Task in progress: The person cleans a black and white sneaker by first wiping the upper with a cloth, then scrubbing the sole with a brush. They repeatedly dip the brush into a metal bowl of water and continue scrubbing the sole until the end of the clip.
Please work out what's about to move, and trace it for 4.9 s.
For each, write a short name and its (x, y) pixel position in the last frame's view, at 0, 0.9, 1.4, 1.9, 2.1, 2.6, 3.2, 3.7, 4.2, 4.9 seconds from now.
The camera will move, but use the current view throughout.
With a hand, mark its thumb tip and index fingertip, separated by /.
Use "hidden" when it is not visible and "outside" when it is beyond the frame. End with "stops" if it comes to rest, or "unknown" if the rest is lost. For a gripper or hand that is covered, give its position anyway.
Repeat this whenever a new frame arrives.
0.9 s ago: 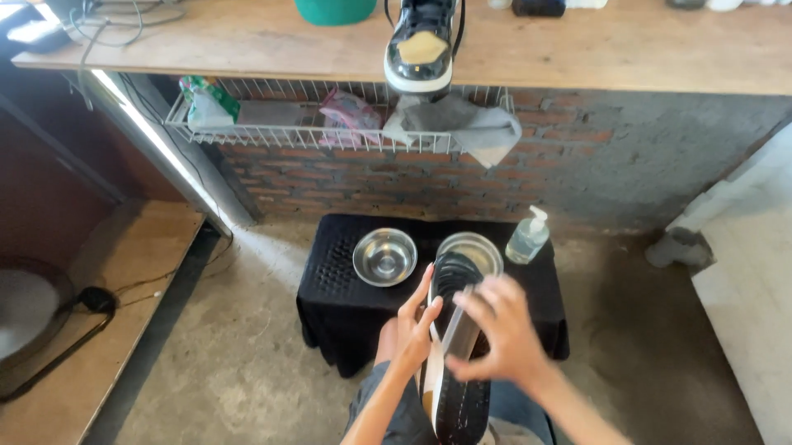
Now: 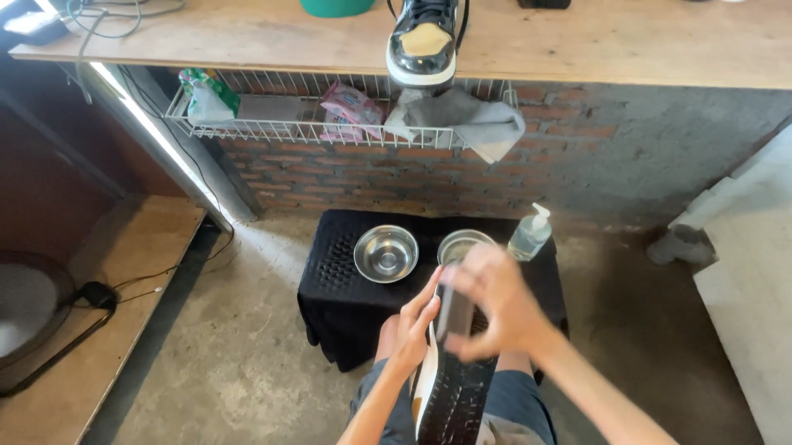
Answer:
black and white sneaker: (454, 371) (462, 372) (466, 371) (468, 375) (471, 370) (471, 361) (474, 360) (458, 352) (451, 352) (453, 345)
dark scrubbing brush: (454, 309) (467, 290) (467, 277) (469, 298) (468, 299) (495, 266) (499, 281) (492, 320) stops
left hand: (438, 299)/(439, 268) (463, 325)/(447, 274) (470, 322)/(447, 269) (473, 328)/(462, 278) (470, 327)/(458, 269) (468, 323)/(449, 270) (473, 322)/(455, 272) (460, 316)/(441, 264) (445, 313)/(426, 261) (441, 299)/(421, 256)
right hand: (446, 343)/(439, 278) (453, 326)/(458, 257) (456, 299)/(466, 245) (456, 331)/(460, 261) (455, 324)/(461, 262) (480, 289)/(490, 234) (488, 313)/(486, 250) (481, 355)/(482, 288) (473, 354)/(481, 283) (481, 338)/(483, 284)

